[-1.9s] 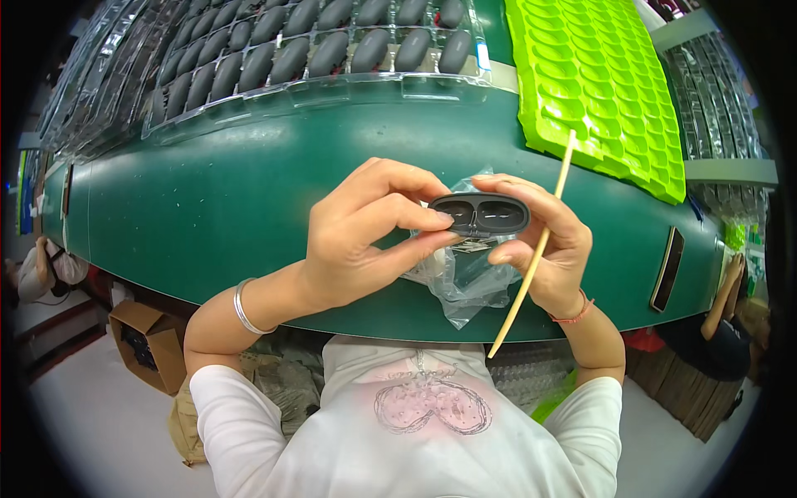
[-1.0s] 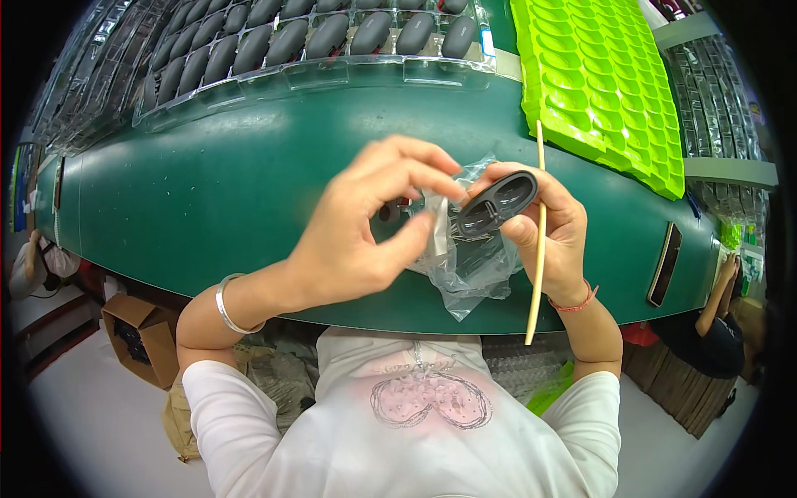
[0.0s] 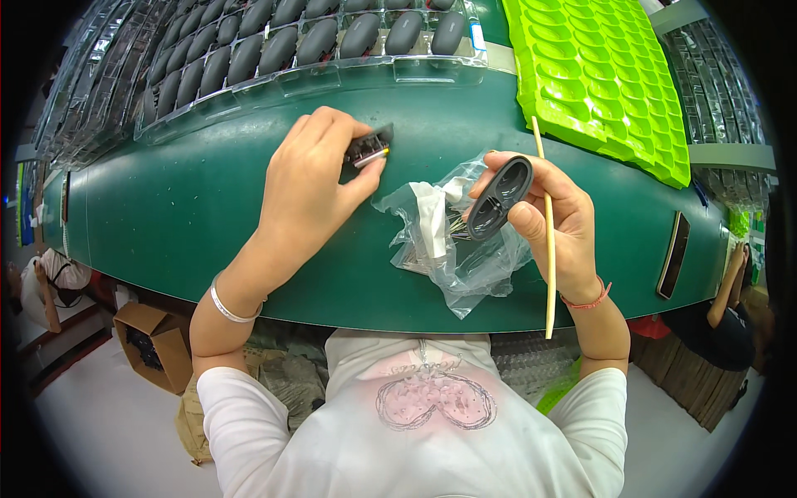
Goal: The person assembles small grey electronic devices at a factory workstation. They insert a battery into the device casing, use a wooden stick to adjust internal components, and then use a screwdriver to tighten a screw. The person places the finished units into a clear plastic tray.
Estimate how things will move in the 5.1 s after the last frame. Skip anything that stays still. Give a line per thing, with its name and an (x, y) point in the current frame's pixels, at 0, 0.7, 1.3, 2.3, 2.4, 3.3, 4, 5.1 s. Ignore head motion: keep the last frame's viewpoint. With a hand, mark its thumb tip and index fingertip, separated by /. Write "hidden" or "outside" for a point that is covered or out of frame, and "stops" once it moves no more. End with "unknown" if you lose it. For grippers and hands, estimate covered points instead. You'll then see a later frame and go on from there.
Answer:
grey oval case lid: (499, 198) (487, 195) (489, 194) (484, 208) (486, 210) (466, 219) (391, 162) (436, 210)
grey case body with battery and red circuit board: (367, 147) (448, 186) (447, 195) (448, 217) (447, 220) (442, 237) (388, 190) (425, 238)
wooden stick: (549, 227) (530, 221) (531, 224) (525, 235) (528, 232) (518, 239) (494, 228) (566, 243)
left hand: (368, 155)/(362, 132) (434, 185)/(442, 153) (433, 195)/(446, 159) (430, 239)/(446, 180) (428, 248)/(445, 184) (421, 265)/(442, 191) (396, 221)/(384, 152) (441, 272)/(426, 196)
right hand: (506, 215)/(489, 158) (475, 225)/(482, 159) (479, 220)/(483, 159) (466, 240)/(479, 179) (468, 245)/(482, 183) (464, 258)/(467, 202) (467, 257)/(482, 231) (489, 254)/(507, 234)

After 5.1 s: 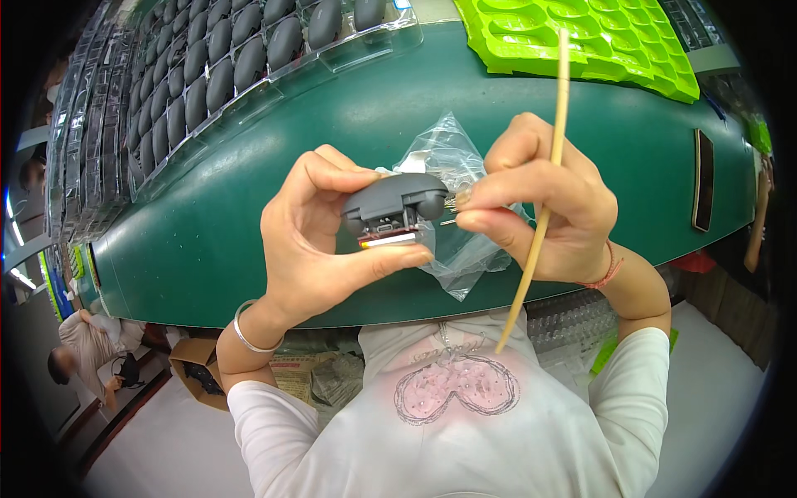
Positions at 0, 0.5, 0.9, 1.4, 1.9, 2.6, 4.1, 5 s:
grey oval case lid: (394, 192) (416, 215) (399, 199) (404, 205) (409, 211) (389, 191) (382, 184) (378, 185)
grey case body with battery and red circuit board: (391, 224) (417, 245) (399, 231) (403, 237) (411, 242) (391, 222) (389, 213) (386, 217)
wooden stick: (549, 194) (537, 210) (532, 200) (534, 202) (530, 206) (577, 149) (516, 123) (516, 125)
small metal hinge pin: (450, 222) (441, 212) (435, 204) (434, 215) (437, 219) (423, 196) (429, 179) (427, 181)
left hand: (420, 256)/(376, 181) (439, 278)/(407, 206) (429, 266)/(380, 192) (432, 272)/(385, 198) (437, 276)/(394, 202) (420, 251)/(372, 183) (420, 243)/(367, 182) (417, 247)/(356, 183)
right hand: (459, 227)/(468, 200) (452, 229)/(456, 203) (452, 209)/(463, 192) (450, 219)/(460, 199) (452, 225)/(461, 204) (546, 150)/(503, 88) (538, 99)/(503, 121) (539, 101)/(504, 122)

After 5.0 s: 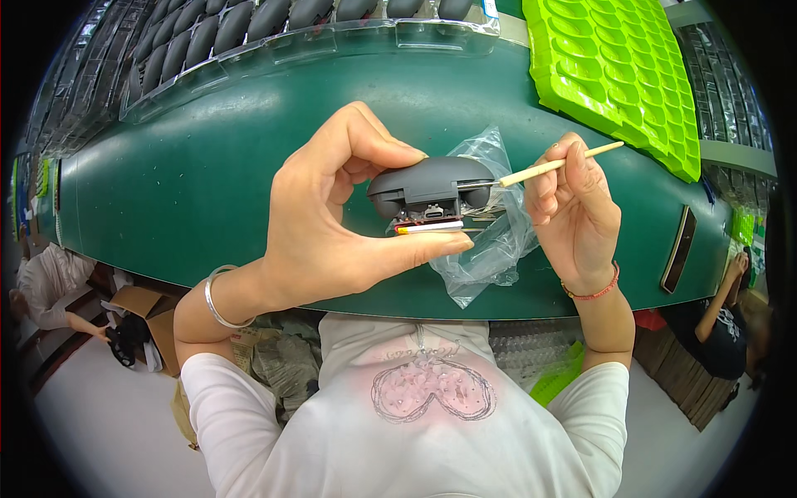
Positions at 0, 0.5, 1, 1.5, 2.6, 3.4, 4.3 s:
grey oval case lid: (431, 174) (429, 176) (439, 185) (436, 180) (436, 197) (436, 188) (434, 183)
grey case body with battery and red circuit board: (430, 209) (429, 208) (442, 220) (439, 216) (434, 231) (431, 222) (420, 204)
wooden stick: (563, 162) (584, 172) (563, 165) (557, 166) (569, 194) (611, 188) (497, 228)
left hand: (446, 246)/(415, 165) (443, 238)/(410, 168) (448, 245)/(421, 173) (448, 242)/(419, 167) (436, 247)/(425, 183) (446, 239)/(426, 171) (415, 213)/(405, 156)
right hand: (589, 148)/(555, 155) (592, 168)/(570, 166) (589, 151)/(559, 155) (582, 151)/(553, 158) (574, 186)/(559, 191) (584, 176)/(536, 159) (440, 227)/(458, 197)

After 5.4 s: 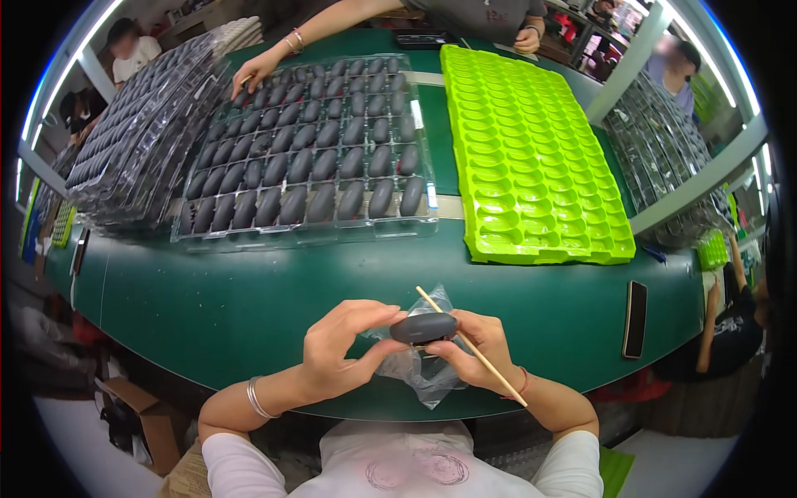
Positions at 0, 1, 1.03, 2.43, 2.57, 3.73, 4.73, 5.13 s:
grey oval case lid: (423, 326) (228, 129) (219, 122) (238, 86) stops
grey case body with battery and red circuit board: (425, 344) (228, 138) (218, 131) hidden hidden hidden hidden hidden
wooden stick: (471, 346) (502, 326) (501, 326) (493, 320) (491, 320) (477, 300) stops
left hand: (400, 342)/(397, 302) (233, 154)/(219, 136) (222, 137)/(208, 123) (248, 110)/(242, 98) (246, 103)/(241, 91) (420, 296)/(422, 239) (426, 307)/(428, 253) (425, 308)/(427, 255)
right hand: (426, 349)/(436, 333) (478, 316)/(469, 323) (482, 314)/(472, 325) (463, 311)/(467, 317) (461, 311)/(465, 316) (471, 294)/(457, 278) outside outside

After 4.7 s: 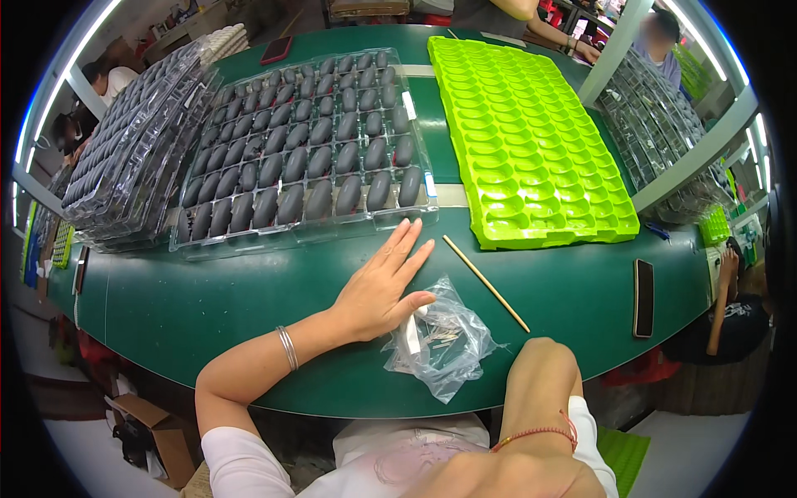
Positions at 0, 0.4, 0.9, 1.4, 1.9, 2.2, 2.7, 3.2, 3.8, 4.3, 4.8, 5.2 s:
clear plastic bag of metal pins: (440, 340) (440, 340) (440, 340) (440, 340) (440, 340) (440, 340) (435, 344) (438, 323) (419, 315) (420, 329) (436, 317) (418, 320)
left hand: (433, 298)/(431, 243) (432, 300)/(430, 246) (432, 301)/(429, 244) (441, 303)/(435, 238) (434, 301)/(427, 241) (427, 305)/(417, 258) (420, 315)/(413, 269) (423, 342)/(429, 284) (406, 324)/(398, 321) (412, 357)/(407, 343) (388, 282)/(406, 297) (396, 285)/(393, 280)
right hand: outside outside outside outside (366, 336)/(286, 234) (446, 228)/(435, 204) (448, 323)/(445, 287) (465, 277)/(454, 258) (451, 312)/(438, 280) (428, 337)/(426, 275) (450, 317)/(463, 283) (464, 313)/(443, 300)

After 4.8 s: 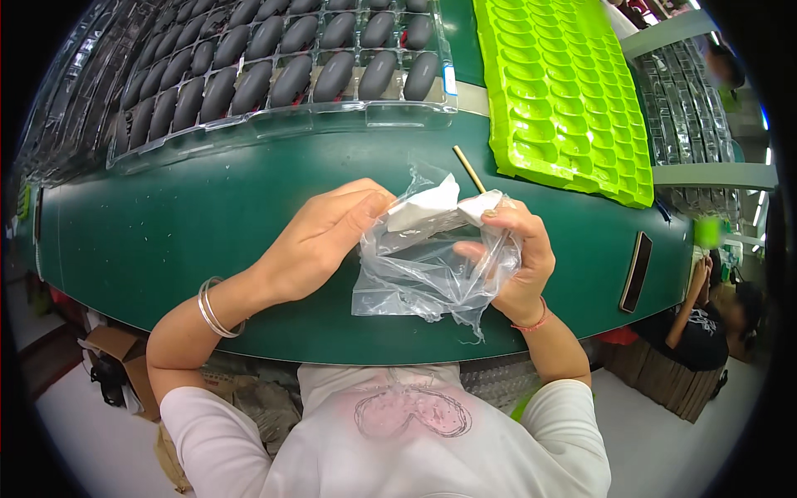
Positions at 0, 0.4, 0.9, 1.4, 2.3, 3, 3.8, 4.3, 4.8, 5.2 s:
clear plastic bag of metal pins: (432, 251) (409, 251) (428, 209) (432, 218) (446, 226) (459, 229) (454, 246) stops
left hand: (379, 203)/(397, 221) (390, 211)/(383, 197) (389, 224)/(390, 165) (373, 217)/(383, 143) (382, 221)/(400, 188) unknown
right hand: (450, 255)/(478, 219) (465, 249)/(446, 233) (476, 222)/(472, 180) (481, 240)/(480, 194) (467, 234)/(480, 194) (526, 216)/(535, 156) (529, 197)/(534, 155) (531, 196)/(536, 158) (495, 124)/(486, 91) (454, 32)/(462, 26)

